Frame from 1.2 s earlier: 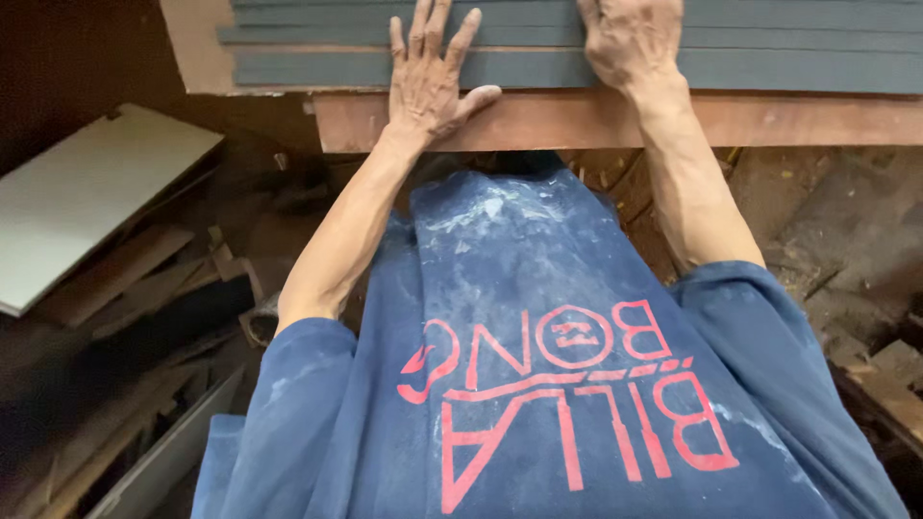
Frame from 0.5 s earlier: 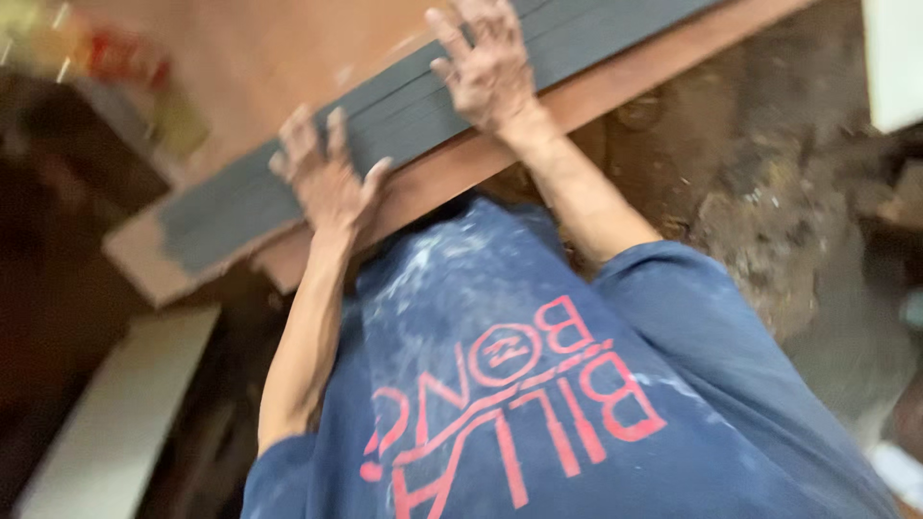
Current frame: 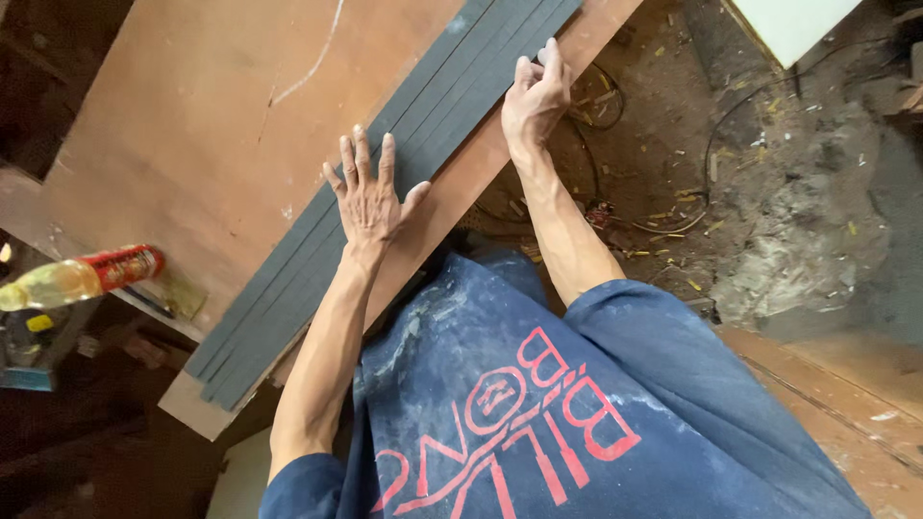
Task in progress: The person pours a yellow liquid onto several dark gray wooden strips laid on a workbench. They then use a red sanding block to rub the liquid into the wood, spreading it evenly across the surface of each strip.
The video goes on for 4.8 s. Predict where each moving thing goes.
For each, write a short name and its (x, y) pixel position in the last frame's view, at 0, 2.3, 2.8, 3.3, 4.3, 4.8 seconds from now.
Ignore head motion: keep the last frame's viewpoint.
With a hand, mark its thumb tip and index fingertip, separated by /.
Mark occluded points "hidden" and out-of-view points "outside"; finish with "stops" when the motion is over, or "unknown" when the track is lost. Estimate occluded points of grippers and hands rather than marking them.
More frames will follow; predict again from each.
set of dark gray wooden strips: (404, 161) (374, 188) (371, 185) (370, 168) (339, 185) (339, 206)
left hand: (426, 185)/(386, 138) (415, 153)/(380, 118) (406, 145)/(382, 113) (423, 155)/(390, 115) (418, 155)/(381, 115) (418, 154)/(375, 112)

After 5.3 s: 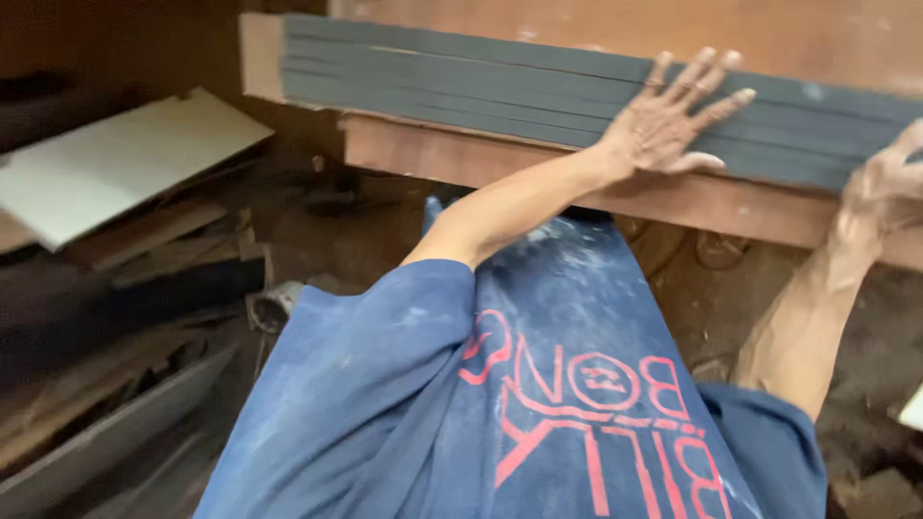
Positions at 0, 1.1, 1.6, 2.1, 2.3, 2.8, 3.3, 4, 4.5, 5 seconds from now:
set of dark gray wooden strips: (613, 104) (720, 205) (720, 205) (720, 205) (720, 205) (720, 205) (723, 244) (724, 249) (734, 262) (737, 248)
left hand: (722, 164)/(747, 88) (623, 121)/(615, 69) (567, 137)/(560, 117) (721, 221)/(751, 180) (801, 218)/(839, 184) (855, 221)/(886, 189) (862, 222)/(902, 189) (884, 218)/(886, 207) (883, 252)/(897, 215) (862, 285)/(889, 217)
right hand: (901, 125)/(901, 131) (678, 47)/(698, 31) outside outside outside outside outside outside outside outside

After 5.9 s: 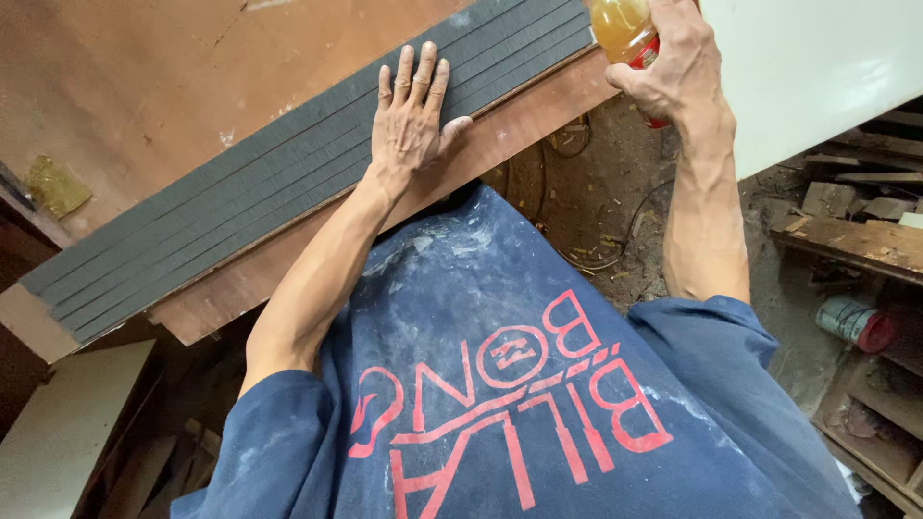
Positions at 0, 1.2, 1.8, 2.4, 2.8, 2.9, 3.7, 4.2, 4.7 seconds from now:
plastic bottle of yellow liquid with red label: (629, 40) (636, 41) (643, 67) (649, 69) (649, 72) (650, 73) (643, 78) (640, 84) (606, 95)
left hand: (470, 119)/(441, 59) (471, 119)/(443, 60) (475, 120)/(447, 63) (473, 123)/(446, 66) (471, 121)/(443, 67) (470, 122)/(442, 66) (425, 115)/(400, 70) (398, 125)/(381, 88) (367, 121)/(352, 86)
right hand: (620, 69)/(640, 14) (629, 72)/(646, 15) (632, 102)/(652, 45) (639, 102)/(658, 48) (639, 105)/(659, 53) (638, 107)/(659, 52) (628, 110)/(649, 58) (627, 113)/(645, 59) (603, 123)/(611, 68)

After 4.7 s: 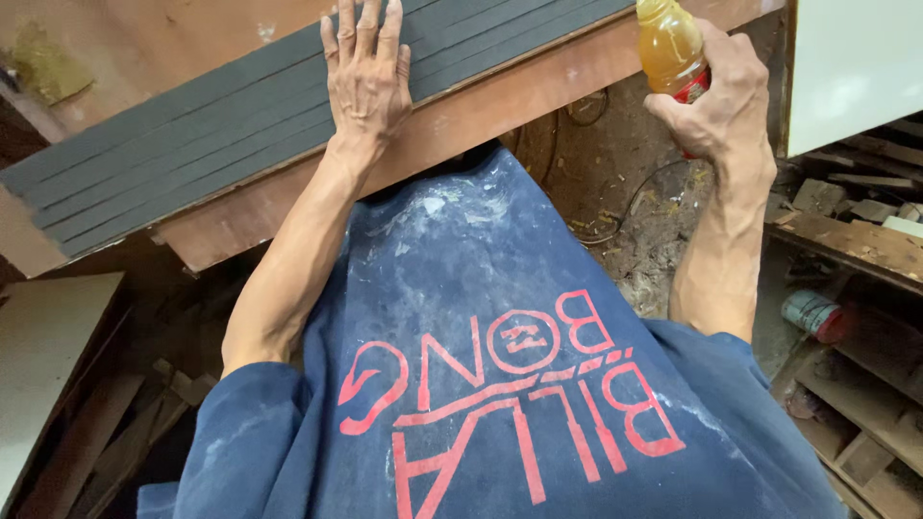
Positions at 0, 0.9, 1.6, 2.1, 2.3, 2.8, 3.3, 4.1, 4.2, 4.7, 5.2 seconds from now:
plastic bottle of yellow liquid with red label: (675, 63) (546, 82) (402, 117) (372, 116) (407, 90) (547, 66) (609, 73) (408, 32) (437, 15) (592, 66) (439, 66)
left hand: (402, 44)/outside (301, 61)/(283, 18) (216, 93)/(190, 53) (183, 116)/(149, 79) (181, 111)/(147, 73) (198, 91)/(172, 51) (196, 85)/(168, 41) (190, 78)/(163, 35) (190, 79)/(163, 34) (187, 82)/(158, 37) (175, 88)/(141, 46)
right hand: (663, 94)/(689, 33) (536, 119)/(548, 53) (421, 154)/(406, 81) (394, 151)/(375, 80) (420, 130)/(412, 58) (532, 93)/(563, 29) (590, 60)/(615, 54) (420, 79)/(431, 6) (443, 69)/outside (575, 40)/(596, 30) (444, 112)/(461, 48)

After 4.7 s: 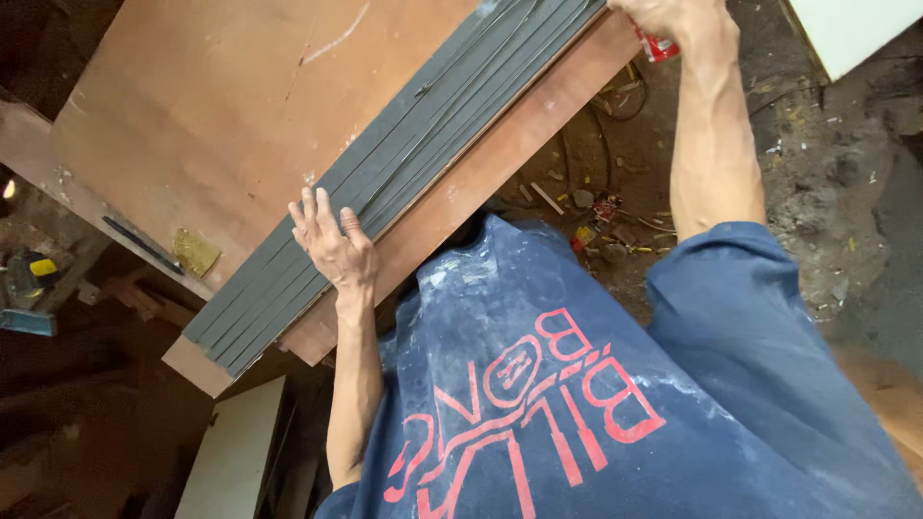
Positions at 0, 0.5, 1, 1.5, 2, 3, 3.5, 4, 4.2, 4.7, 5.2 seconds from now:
plastic bottle of yellow liquid with red label: (652, 32) (516, 106) (424, 202) (422, 247) (427, 267) (679, 28) outside outside outside (396, 26) (390, 76)
left hand: (345, 211)/(320, 190) (340, 219)/(313, 201) (332, 281)/(303, 266) (345, 310)/(318, 300) (346, 320)/(325, 313) (352, 262)/(330, 252) (391, 204)/(366, 191) (398, 205)/(372, 194) (395, 206)/(370, 194) (355, 229)/(327, 223) (306, 244)/(275, 237)
right hand: (625, 20)/(641, 0) (534, 140)/(529, 83) (446, 227)/(429, 176) (455, 265)/(425, 224) (458, 282)/(422, 240) (651, 40)/outside (639, 6)/outside unknown

